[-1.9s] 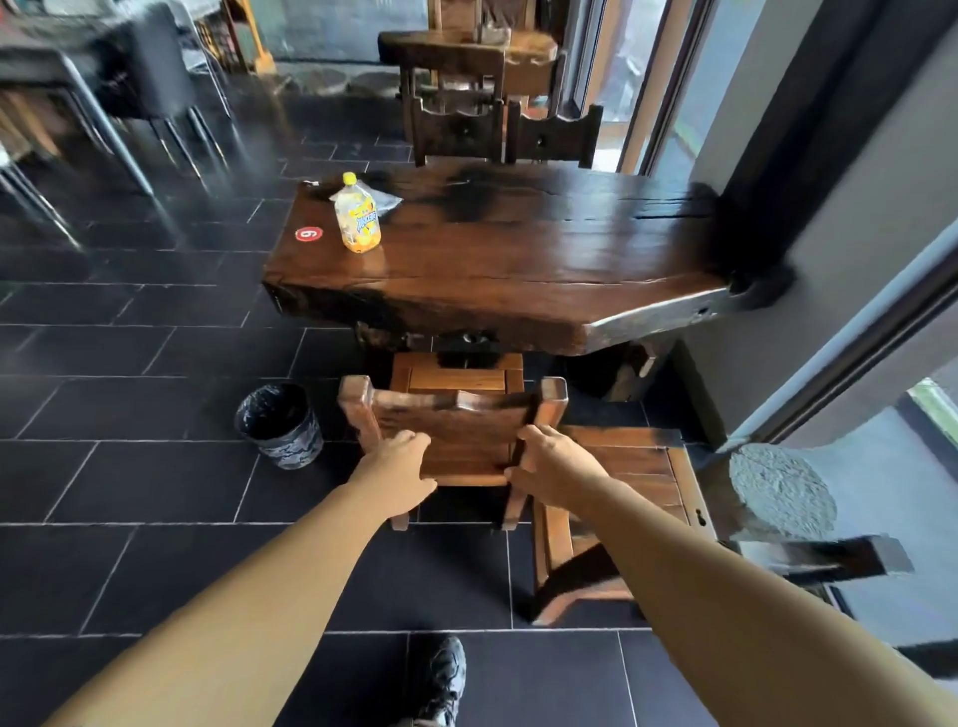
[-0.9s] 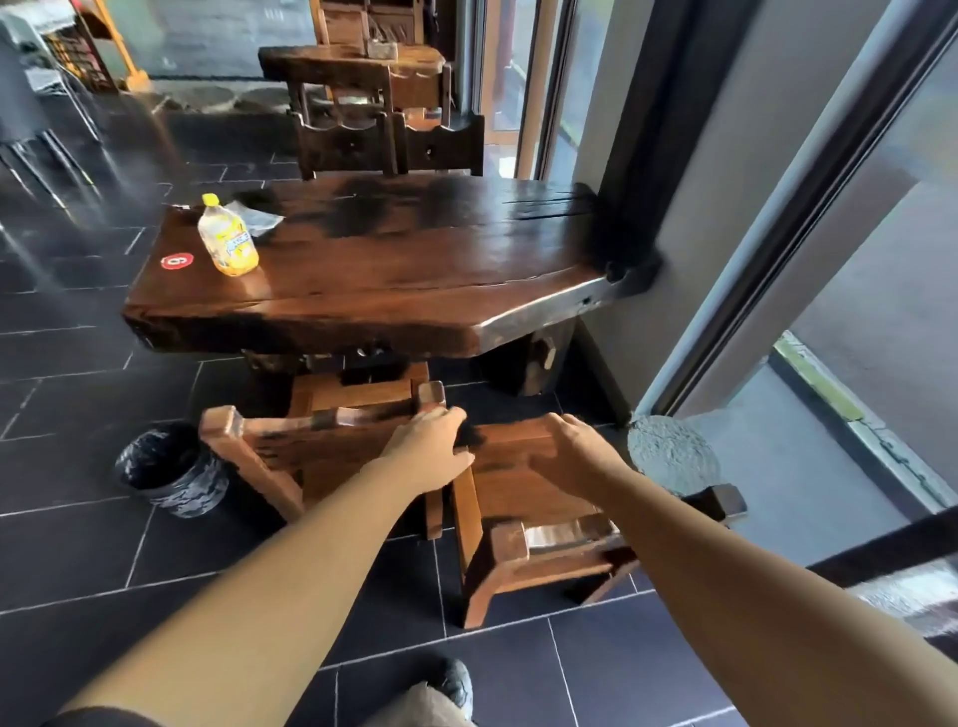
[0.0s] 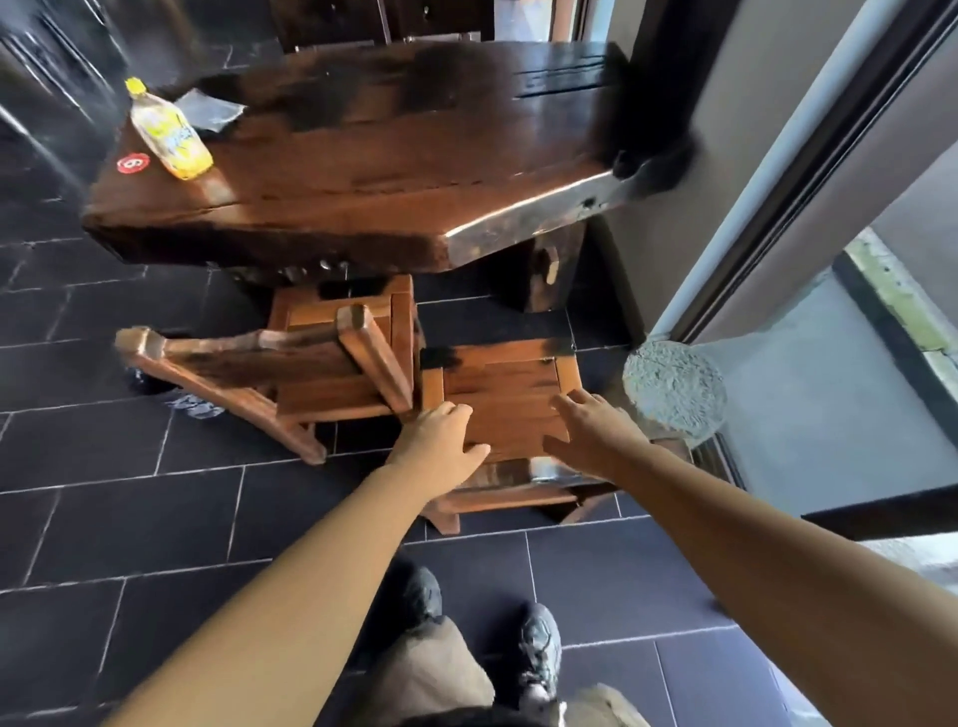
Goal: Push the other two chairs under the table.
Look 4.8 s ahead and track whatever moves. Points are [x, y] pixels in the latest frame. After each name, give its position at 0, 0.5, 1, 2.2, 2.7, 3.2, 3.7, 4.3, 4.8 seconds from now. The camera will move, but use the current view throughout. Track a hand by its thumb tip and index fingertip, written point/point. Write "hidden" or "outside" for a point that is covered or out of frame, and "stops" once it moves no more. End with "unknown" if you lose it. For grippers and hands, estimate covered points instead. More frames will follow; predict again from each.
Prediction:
wooden chair: [516, 450] [510, 434] [510, 433] [498, 383] [494, 355] [493, 339] [491, 330] stops
left hand: [489, 441]/[468, 412] [522, 489]/[478, 467] [519, 472]/[471, 463] [496, 400]/[456, 394] [494, 357]/[455, 356] [490, 334]/[452, 333] [489, 317]/[452, 317] [489, 322]/[452, 321] [479, 328]/[458, 306]
right hand: [539, 441]/[548, 404] [544, 483]/[574, 457] [537, 469]/[576, 447] [512, 397]/[551, 380] [508, 348]/[546, 338] [506, 333]/[542, 318] [506, 315]/[539, 303] [503, 322]/[538, 305] [511, 315]/[525, 307]

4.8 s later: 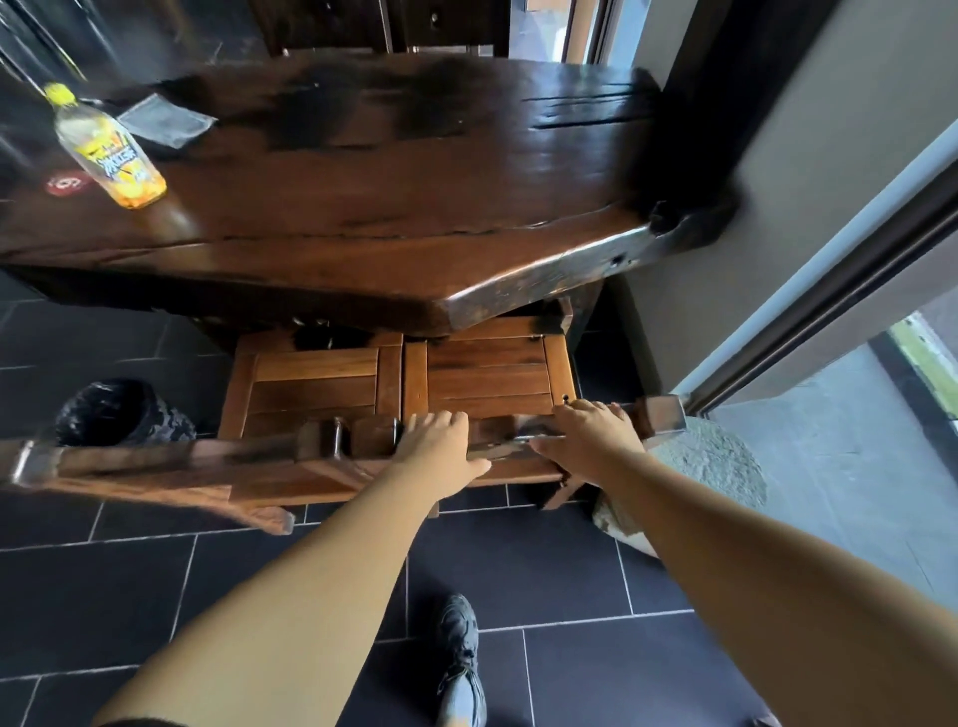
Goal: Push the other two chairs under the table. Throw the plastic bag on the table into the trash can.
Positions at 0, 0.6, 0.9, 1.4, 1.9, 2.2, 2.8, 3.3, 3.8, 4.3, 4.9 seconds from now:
wooden chair: [494, 412] [475, 445] stops
left hand: [490, 453]/[461, 414] [507, 571]/[473, 496] [382, 666]/[350, 581] outside outside outside outside outside outside outside outside
right hand: [531, 438]/[547, 419] [625, 530]/[634, 458] [519, 592]/[517, 505] outside outside outside outside outside outside outside outside

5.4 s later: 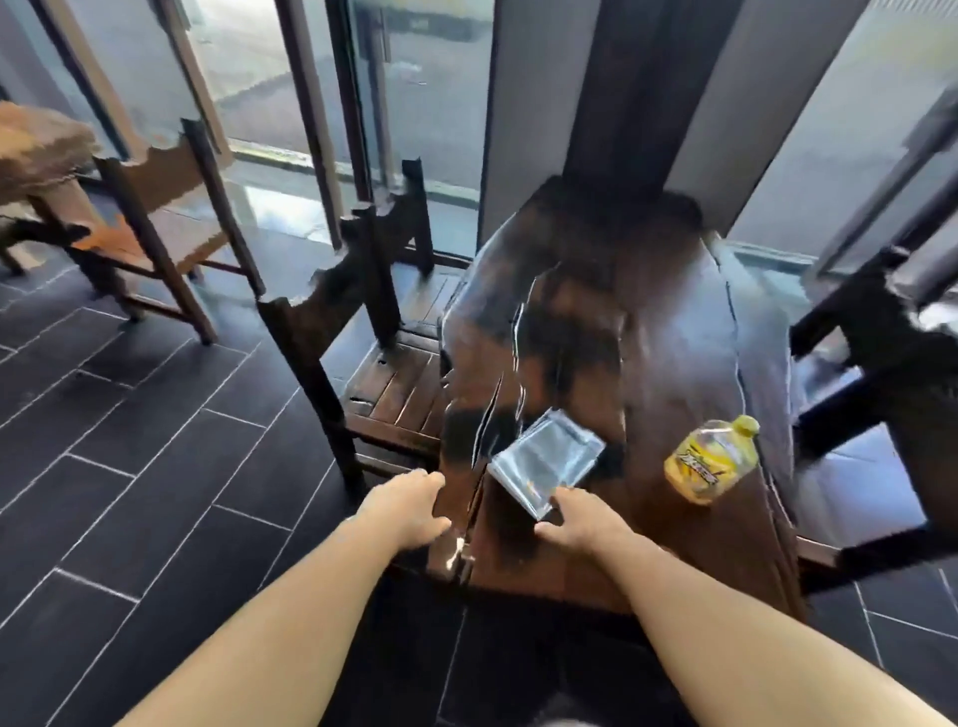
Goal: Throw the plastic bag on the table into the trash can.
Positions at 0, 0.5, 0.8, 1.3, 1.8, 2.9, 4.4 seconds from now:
clear plastic bag: [546, 462] [546, 462] [547, 460] [544, 470] [545, 478] [590, 468] outside
left hand: [450, 519]/[439, 485] [526, 459]/[517, 441] [522, 453]/[519, 433] [528, 446]/[523, 433] [528, 448]/[520, 436] [565, 447]/[558, 444] outside
right hand: [536, 526]/[554, 511] [581, 469]/[592, 469] [570, 475]/[589, 480] [564, 465]/[577, 482] [565, 475]/[562, 479] [614, 474]/[616, 474] outside

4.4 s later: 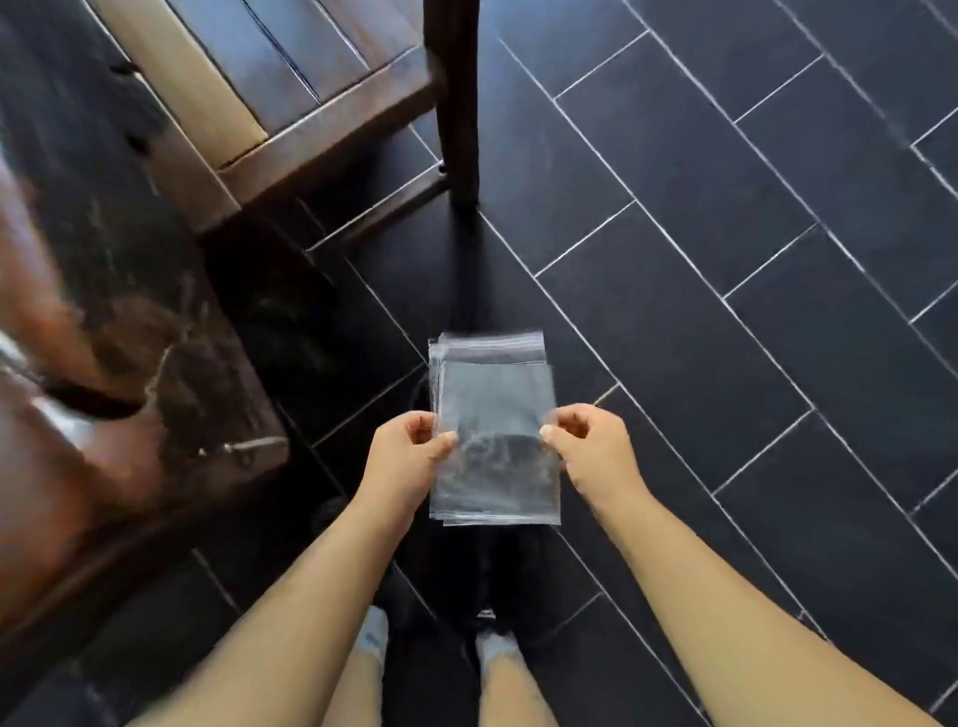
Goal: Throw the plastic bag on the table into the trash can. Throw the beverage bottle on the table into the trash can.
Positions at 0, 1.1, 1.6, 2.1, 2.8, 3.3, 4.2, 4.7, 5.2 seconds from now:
clear plastic bag: [494, 430] [482, 457] stops
left hand: [453, 438]/[455, 435] [449, 435]/[434, 413] [188, 477]/[161, 271] unknown
right hand: [544, 435]/[541, 429] [536, 438]/[534, 425] [598, 358]/[599, 225] unknown

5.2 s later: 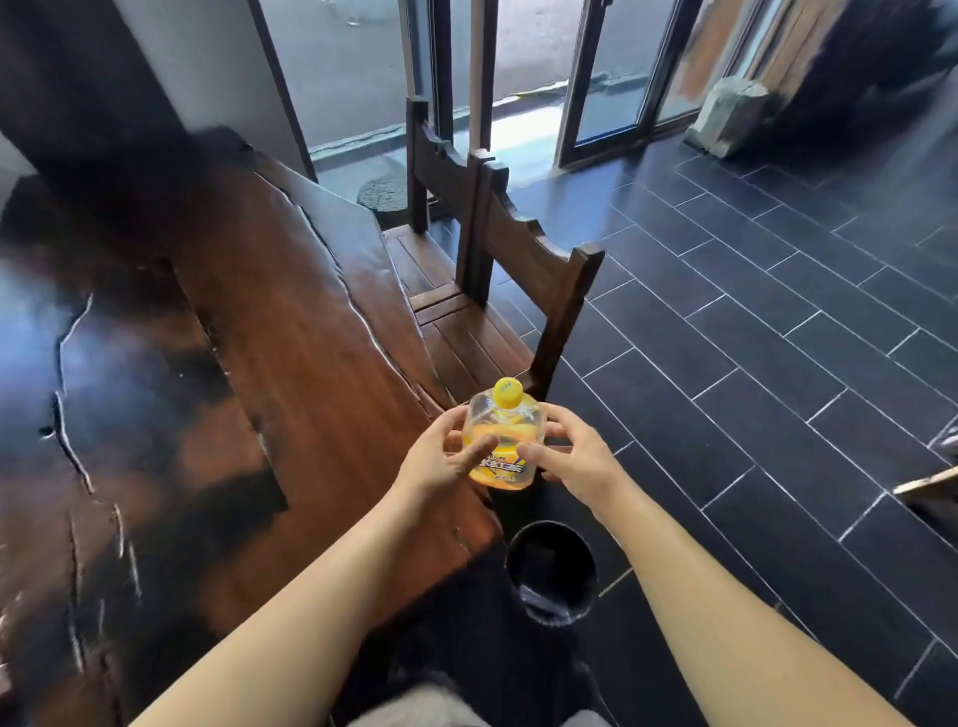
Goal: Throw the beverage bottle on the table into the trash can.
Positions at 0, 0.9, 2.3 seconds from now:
yellow-capped beverage bottle: [503, 436] [621, 491] [564, 539]
left hand: [502, 436]/[486, 414] [627, 498]/[603, 480] [567, 551]/[551, 532]
right hand: [514, 443]/[525, 409] [641, 511]/[639, 476] [573, 555]/[576, 533]

